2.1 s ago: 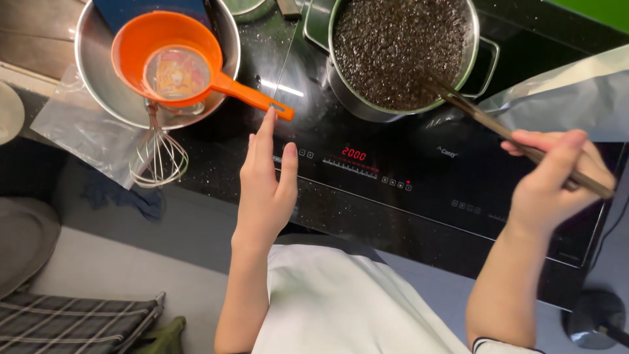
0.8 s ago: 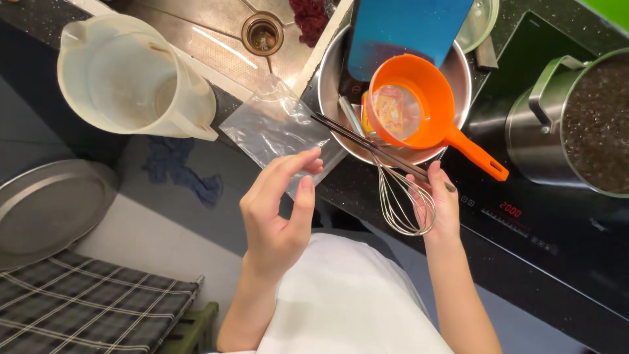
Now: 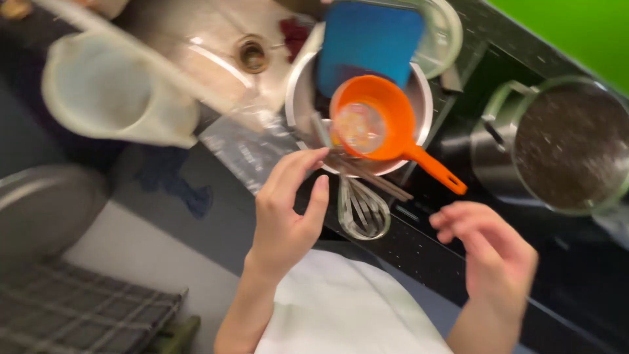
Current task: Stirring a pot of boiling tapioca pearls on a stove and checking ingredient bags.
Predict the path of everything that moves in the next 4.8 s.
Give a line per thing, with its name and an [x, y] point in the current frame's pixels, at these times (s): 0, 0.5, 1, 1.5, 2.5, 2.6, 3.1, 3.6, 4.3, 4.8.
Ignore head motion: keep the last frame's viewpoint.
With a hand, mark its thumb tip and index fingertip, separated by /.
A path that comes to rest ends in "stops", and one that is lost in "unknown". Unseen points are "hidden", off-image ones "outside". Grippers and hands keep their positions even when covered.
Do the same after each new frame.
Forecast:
large glass pot lid with steel handle: hidden hidden hidden outside [131, 165] [148, 173] [316, 299] outside [606, 226] [597, 214]
left hand: [322, 179]/[323, 151] [163, 258]/[149, 238] [40, 280]/[28, 266] [51, 291]/[37, 279] outside/[23, 203] outside/[46, 217] [250, 250]/[269, 254] [357, 336]/[371, 321] [530, 250]/[528, 226] [517, 220]/[517, 204]
right hand: [470, 231]/[455, 229] [319, 221]/[316, 232] [148, 165]/[146, 171] [76, 124]/[77, 107] [212, 189]/[197, 161] [232, 206]/[218, 182] [349, 301]/[311, 284] outside [612, 210]/[607, 224] [589, 200]/[591, 212]

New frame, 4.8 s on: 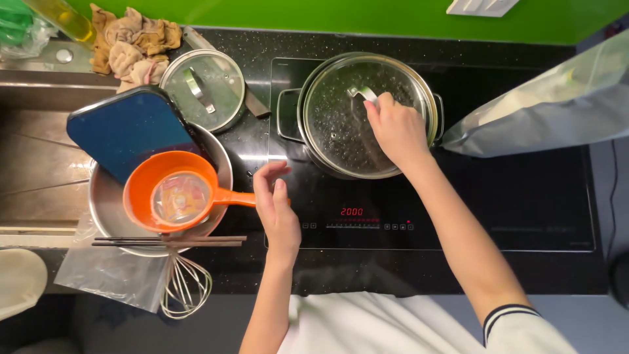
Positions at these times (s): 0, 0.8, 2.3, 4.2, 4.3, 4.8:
large glass pot lid with steel handle: [370, 116] [365, 108] [367, 103] stops
large green and silver zip pouch: [550, 108] [550, 108] [550, 108] [525, 112] [526, 107] [523, 105]
left hand: [281, 181]/[282, 164] [296, 172]/[293, 156] [158, 277]/[146, 264] [587, 76]/[561, 63] [566, 79]/[542, 75] [568, 109]/[509, 66]
right hand: [366, 105]/[380, 111] [374, 107]/[382, 104] [300, 206]/[290, 205] outside outside outside

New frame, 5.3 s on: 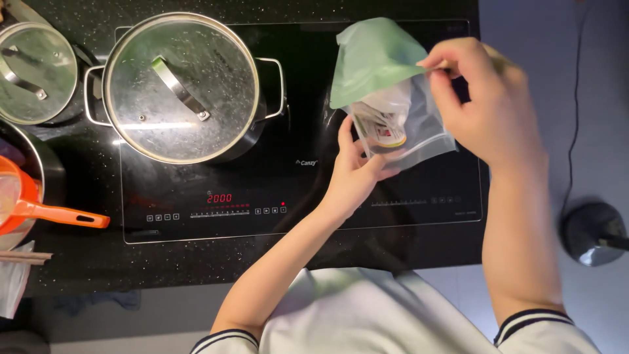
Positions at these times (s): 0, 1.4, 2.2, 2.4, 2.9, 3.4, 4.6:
large green and silver zip pouch: [391, 90] [385, 88] [383, 72] [377, 80] [387, 97] [389, 98] [384, 97]
clear bag of white powder: [385, 106] [387, 126] [440, 127] [495, 139] [437, 255] [383, 243] [385, 246]
left hand: [383, 155]/[354, 115] [390, 160]/[371, 111] [388, 136]/[361, 100] [386, 141]/[364, 100] [377, 133]/[369, 95] [381, 141]/[366, 101] [385, 170]/[378, 152]
right hand: [438, 72]/[435, 64] [410, 124]/[407, 119] [508, 127]/[502, 113] outside/[608, 154] [468, 254]/[457, 245] [422, 223]/[416, 218] [370, 95]/[374, 90]

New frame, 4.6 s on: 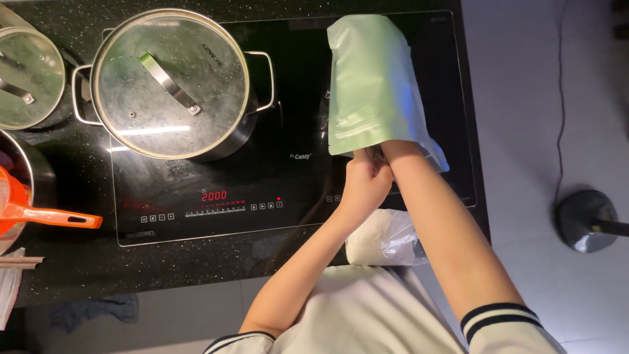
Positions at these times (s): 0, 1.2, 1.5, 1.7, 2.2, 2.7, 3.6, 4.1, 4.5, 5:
large green and silver zip pouch: [378, 88] [382, 97] [375, 103] [376, 101] [389, 107] [390, 109] [385, 103] [382, 106] [350, 90] [386, 87]
clear bag of white pearls: hidden [426, 176] [490, 209] [500, 239] [445, 226] [435, 211] [451, 229] stops
left hand: [382, 162]/[375, 145] [388, 169]/[376, 128] [374, 167]/[369, 141] [371, 167]/[367, 134] [380, 164]/[376, 136] [383, 168]/[380, 134] [387, 169]/[382, 151] [384, 179]/[379, 158] [369, 154]/[372, 140] [381, 147]/[385, 137]
right hand: [365, 88]/[368, 83] [493, 197]/[509, 207] [620, 216]/outside [585, 244]/[594, 254] [491, 241]/[490, 248] [478, 231]/[474, 237] [396, 179]/[390, 166] [363, 144]/[362, 135] [371, 146]/[371, 141] [410, 170]/[401, 162]

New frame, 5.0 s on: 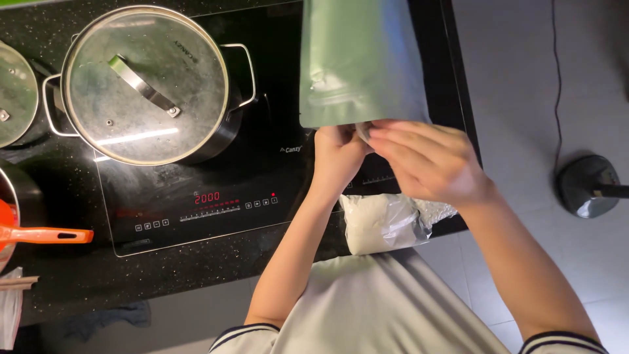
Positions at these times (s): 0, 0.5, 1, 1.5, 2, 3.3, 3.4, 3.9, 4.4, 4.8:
large green and silver zip pouch: [362, 61] [378, 48] [345, 56] [326, 38] [307, 20] [315, 36] stops
clear bag of brown tapioca pearls: [365, 131] [435, 133] [517, 166] [508, 163] [482, 162] [447, 150] [452, 155] [398, 197] [363, 201] [373, 196]
left hand: [363, 124]/[365, 114] [365, 112]/[351, 71] [339, 90]/[287, 43] unknown
right hand: [387, 142]/[376, 135] [528, 121]/[522, 110] outside/[607, 162] outside/[594, 170] [585, 148]/[557, 158] [525, 129]/[501, 138] [528, 135]/[508, 142] [458, 172]/[446, 165] [392, 219]/[398, 204] [455, 188]/[466, 181]

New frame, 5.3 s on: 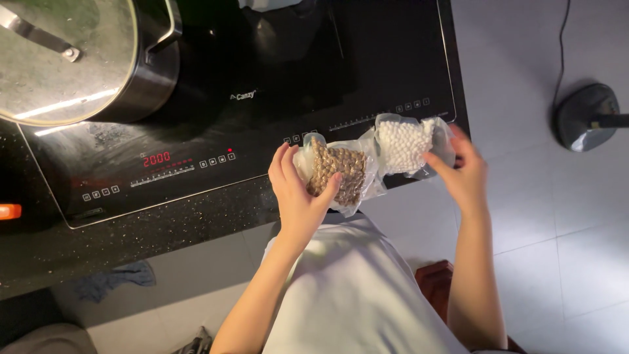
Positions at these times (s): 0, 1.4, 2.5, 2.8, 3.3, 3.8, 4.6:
pair of dark wooden chopsticks: outside outside outside outside [75, 216] [159, 179] [286, 105]
clear bag of white pearls: [410, 146] [425, 137] stops
clear bag of brown tapioca pearls: [337, 173] [310, 169] stops
left hand: [337, 176]/[295, 148] [107, 260]/[101, 254] outside outside [103, 209]/[137, 183] [164, 190]/[193, 159] [106, 46]/outside
right hand: [427, 155]/[446, 130] [165, 238]/[167, 226] [57, 237]/[73, 225] [58, 227]/[72, 234] [205, 228]/[204, 211] [275, 160]/[248, 167] [381, 146]/[354, 139]

